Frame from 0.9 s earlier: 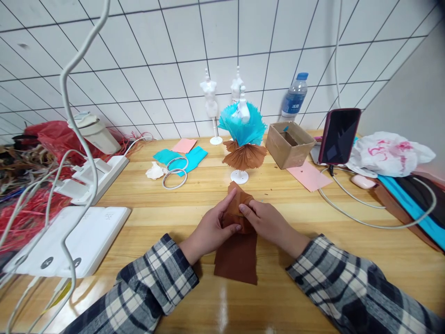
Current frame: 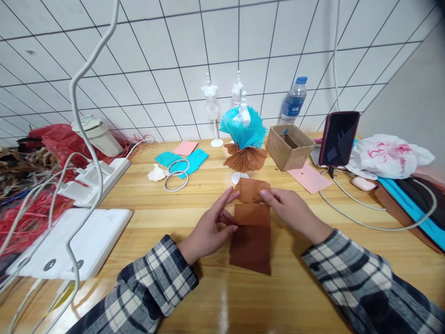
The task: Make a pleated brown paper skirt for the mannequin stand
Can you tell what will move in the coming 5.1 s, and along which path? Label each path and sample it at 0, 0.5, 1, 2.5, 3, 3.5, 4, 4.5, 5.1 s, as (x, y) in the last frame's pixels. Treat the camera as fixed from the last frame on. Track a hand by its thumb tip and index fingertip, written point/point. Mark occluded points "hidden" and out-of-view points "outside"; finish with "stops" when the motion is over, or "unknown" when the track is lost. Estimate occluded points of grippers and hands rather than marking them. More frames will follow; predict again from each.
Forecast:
brown paper sheet: (251, 225) (256, 220) (249, 233) (254, 210) (234, 231) (237, 219) (238, 216) (240, 215) (236, 209)
small black thread snips: hidden hidden (245, 206) (271, 194) (255, 213) (255, 201) (254, 200) (256, 199) (259, 198)
left hand: (237, 229)/(231, 189) (250, 248)/(247, 213) (238, 221)/(242, 222) (224, 212)/(224, 191) (238, 225)/(239, 215) (234, 212)/(238, 207) (234, 214)/(237, 209) (222, 215)/(235, 211) (221, 203)/(227, 193)
right hand: (260, 192)/(265, 205) (249, 199)/(245, 216) (242, 208)/(234, 210) (262, 203)/(264, 199) (246, 219)/(240, 209) (243, 211)/(242, 204) (244, 212)/(245, 206) (251, 213)/(249, 207) (246, 210)/(253, 202)

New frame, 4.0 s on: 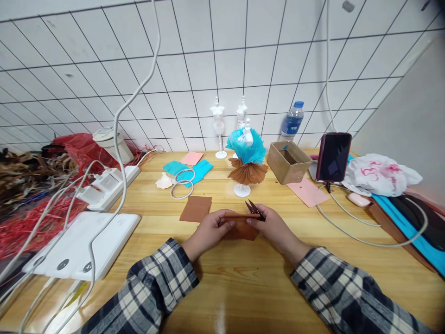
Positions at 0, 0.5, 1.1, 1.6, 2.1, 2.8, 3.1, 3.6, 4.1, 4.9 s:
brown paper sheet: (241, 225) (242, 225) (239, 219) (237, 218) (239, 221) (240, 220) (239, 221) (240, 224) (240, 224) (231, 211)
left hand: (237, 223)/(239, 219) (226, 224)/(237, 220) (225, 212)/(231, 203) (241, 230)/(239, 216) (238, 222)/(239, 223) (237, 223)/(237, 224) (235, 222)/(237, 219) (233, 223)/(236, 225) (229, 229)/(231, 235) (243, 218)/(243, 218)
right hand: (246, 221)/(247, 216) (252, 223)/(250, 217) (248, 220)/(255, 213) (251, 217)/(255, 213) (250, 221)/(255, 217) (248, 222)/(253, 217) (248, 225)/(250, 218) (253, 211)/(250, 216) (248, 223)/(251, 216) (244, 220)/(247, 215)

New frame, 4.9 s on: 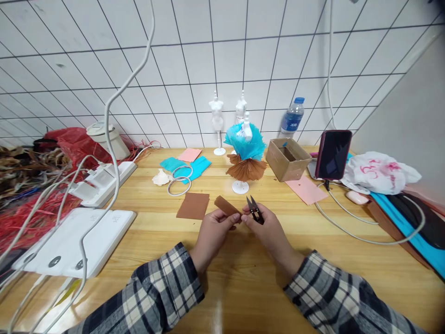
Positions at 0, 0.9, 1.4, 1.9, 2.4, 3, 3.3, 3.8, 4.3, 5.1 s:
brown paper sheet: (228, 208) (220, 201) (222, 204) (222, 204) (223, 204) (219, 202) (224, 204) (223, 203) (226, 204) (227, 205)
small black thread snips: (254, 210) (240, 218) (236, 225) stops
left hand: (241, 215)/(241, 215) (227, 208)/(223, 210) (229, 209)/(226, 214) (230, 210)/(226, 216) (231, 211)/(229, 216) (228, 209)/(226, 211) (232, 213)/(230, 213) (231, 212)/(229, 214) (234, 214)/(230, 216) (235, 215)/(232, 216)
right hand: (242, 217)/(244, 212) (239, 221)/(241, 231) (234, 229)/(236, 236) (233, 229)/(235, 236) (234, 225)/(237, 234) (235, 228)/(238, 239) (240, 221)/(242, 237) (239, 223)/(244, 239) (240, 222)/(244, 237) (238, 226)/(248, 238)

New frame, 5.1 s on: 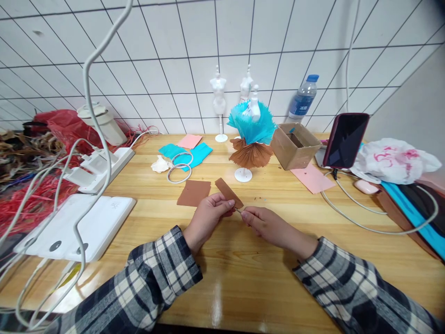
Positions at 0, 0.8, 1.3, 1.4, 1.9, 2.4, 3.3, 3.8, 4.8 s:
right hand: (240, 214)/(251, 226) (239, 215)/(242, 224) (239, 212)/(241, 222) (239, 212)/(241, 222) (239, 212)/(241, 222) (239, 211)/(242, 222) (242, 212)/(246, 226) stops

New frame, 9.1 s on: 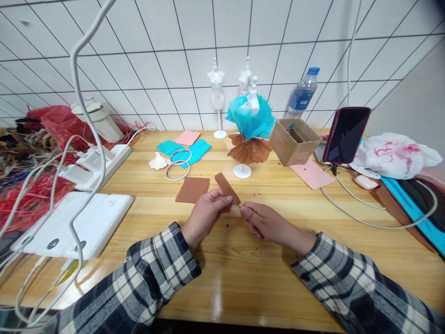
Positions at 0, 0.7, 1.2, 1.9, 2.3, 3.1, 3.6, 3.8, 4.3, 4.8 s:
small black thread snips: (240, 206) (239, 207) (240, 204) (241, 204) (239, 206) (240, 205) (240, 205) (240, 205) (238, 207) (255, 200)
right hand: (240, 208)/(248, 222) (237, 212)/(241, 220) (238, 207)/(239, 217) (239, 207)/(240, 217) (238, 209)/(239, 219) (240, 207)/(244, 220) (240, 207)/(245, 221) (240, 208)/(246, 222) (239, 208)/(245, 222) (240, 208)/(243, 208)

